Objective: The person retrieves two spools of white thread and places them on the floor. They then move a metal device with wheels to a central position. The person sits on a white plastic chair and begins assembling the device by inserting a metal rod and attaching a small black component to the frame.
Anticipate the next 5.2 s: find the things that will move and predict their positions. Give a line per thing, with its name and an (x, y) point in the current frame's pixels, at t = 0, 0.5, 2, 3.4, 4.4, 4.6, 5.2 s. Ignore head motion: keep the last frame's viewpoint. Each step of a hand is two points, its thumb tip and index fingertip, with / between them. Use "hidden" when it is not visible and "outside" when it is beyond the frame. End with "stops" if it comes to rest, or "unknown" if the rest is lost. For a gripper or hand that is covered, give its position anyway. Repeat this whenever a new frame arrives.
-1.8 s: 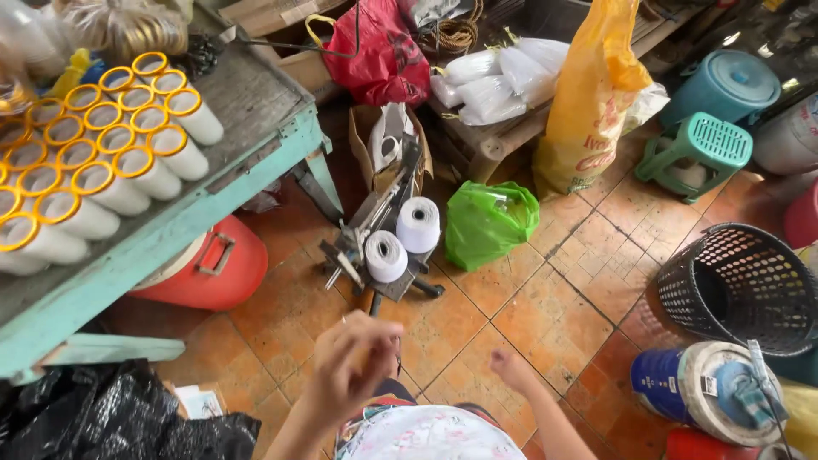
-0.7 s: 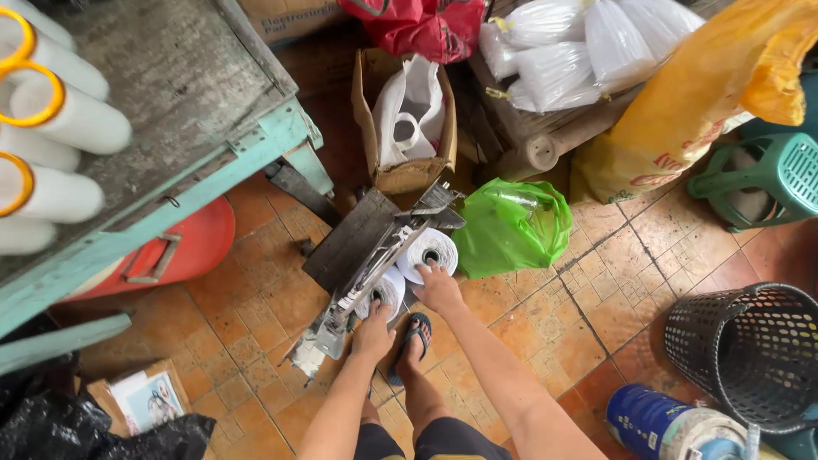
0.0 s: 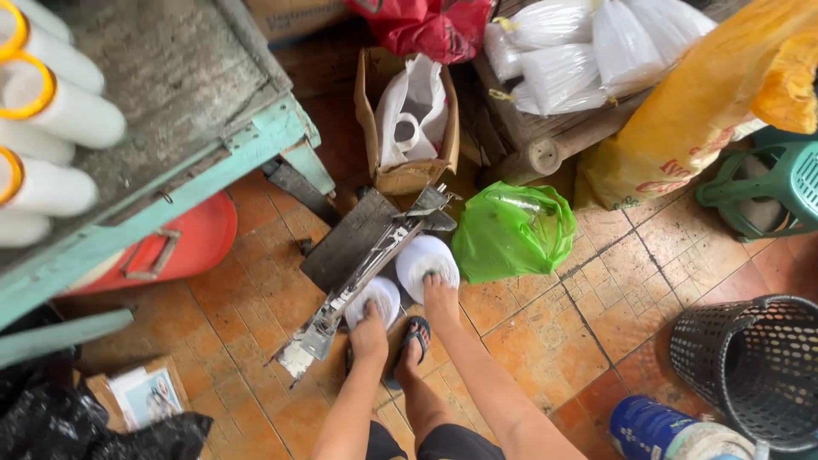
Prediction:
white thread spool: (372, 303) (370, 399) outside (466, 459) stops
white thread spool: (427, 266) (523, 458) outside outside stops
wheeled metal winding device: (363, 256) (363, 256) (363, 256) (363, 256) (377, 255) (382, 253) (362, 290)
left hand: (373, 318)/(366, 304) (354, 430)/(352, 391) outside outside (325, 398)/(297, 348) (329, 373)/(297, 351) outside/(269, 455)
right hand: (432, 290)/(430, 281) (476, 420)/(501, 428) outside outside outside/(365, 442) outside outside

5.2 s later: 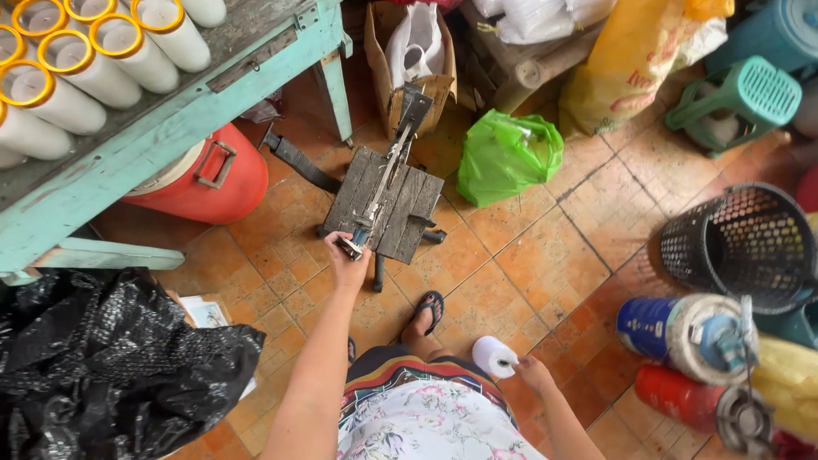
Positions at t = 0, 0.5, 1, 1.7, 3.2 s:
wheeled metal winding device: (385, 202) (349, 276) (352, 278) (352, 285) (420, 312)
left hand: (364, 247)/(346, 235) (322, 335)/(305, 317) (323, 335)/(306, 316) (323, 334)/(306, 314) (367, 295)/(369, 267)
right hand: (515, 364)/(519, 359) (412, 265)/(444, 242) (450, 241)/(451, 241) (407, 201)/(412, 189) (492, 398)/(526, 381)

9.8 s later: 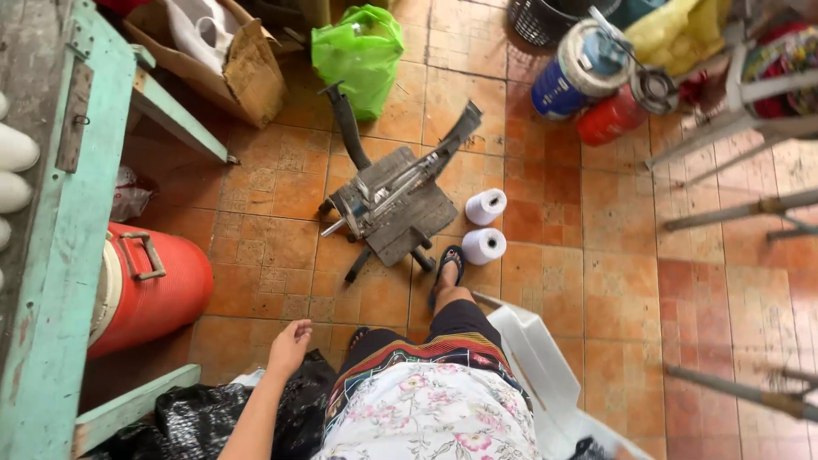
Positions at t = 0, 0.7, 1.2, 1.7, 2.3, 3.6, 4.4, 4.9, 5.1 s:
wheeled metal winding device: (394, 204) (393, 193) (396, 195) (408, 203) (410, 218) (419, 236) (412, 241) stops
left hand: (311, 336)/(314, 323) (421, 180)/(421, 165) (421, 183)/(419, 158) (424, 203)/(423, 181) (404, 259)/(407, 249) (400, 250)/(393, 237) (373, 220)/(368, 210) (367, 214)/(365, 212) (372, 212)/(369, 212)
right hand: (600, 401)/(623, 394) (433, 220)/(445, 213) (428, 266)/(432, 258) (440, 259)/(438, 262) (439, 189)/(439, 181) (416, 196)/(415, 200) (383, 216)/(378, 205) (388, 221)/(382, 209) (388, 223)/(383, 210)

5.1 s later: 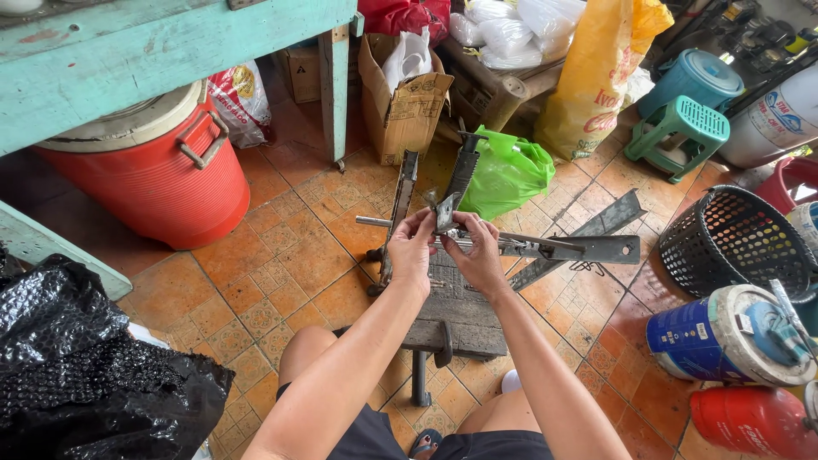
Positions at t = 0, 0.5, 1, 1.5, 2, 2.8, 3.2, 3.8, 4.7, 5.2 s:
wheeled metal winding device: (449, 286) (448, 287) (449, 288) (451, 284) (433, 291) (420, 300) (420, 295) (442, 288) (447, 289) (438, 293)
left hand: (431, 212)/(427, 214) (427, 219)/(425, 217) (435, 221)/(437, 215) (434, 217)/(433, 206) (423, 225)/(425, 210) (406, 269)/(415, 263) (415, 241)/(418, 244) (423, 245)/(418, 246) (424, 256)/(420, 249) (422, 267)/(418, 262)
right hand: (439, 240)/(445, 219) (448, 231)/(449, 218) (451, 228)/(454, 216) (451, 233)/(454, 223) (445, 238)/(446, 225) (448, 257)/(444, 243) (446, 256)/(441, 246) (441, 248)/(428, 232) (446, 242)/(433, 239) (440, 250)/(434, 248)

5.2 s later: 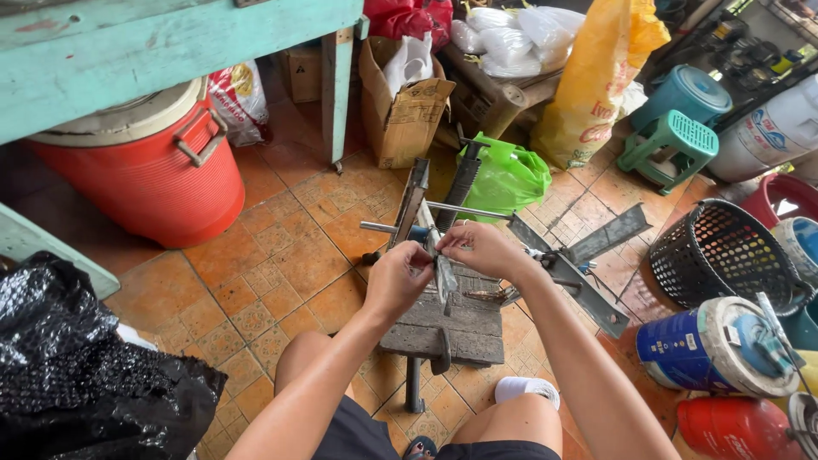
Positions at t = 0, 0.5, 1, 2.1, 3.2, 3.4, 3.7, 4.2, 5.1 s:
wheeled metal winding device: (447, 296) (437, 300) (435, 296) (437, 299) (435, 305) (433, 304) (434, 306) (432, 305) (428, 303)
left hand: (431, 270)/(427, 265) (432, 273)/(426, 270) (428, 262)/(425, 262) (406, 249)/(412, 255) (423, 259)/(426, 254) (436, 268)/(435, 260) (432, 270)/(431, 262) (426, 266)/(426, 262) (428, 272)/(419, 250)
right hand: (450, 254)/(444, 252) (441, 262)/(441, 260) (440, 253)/(438, 249) (447, 261)/(433, 248) (449, 245)/(441, 237) (451, 251)/(443, 242) (450, 255)/(441, 245) (438, 261)/(437, 258) (432, 258)/(436, 255)

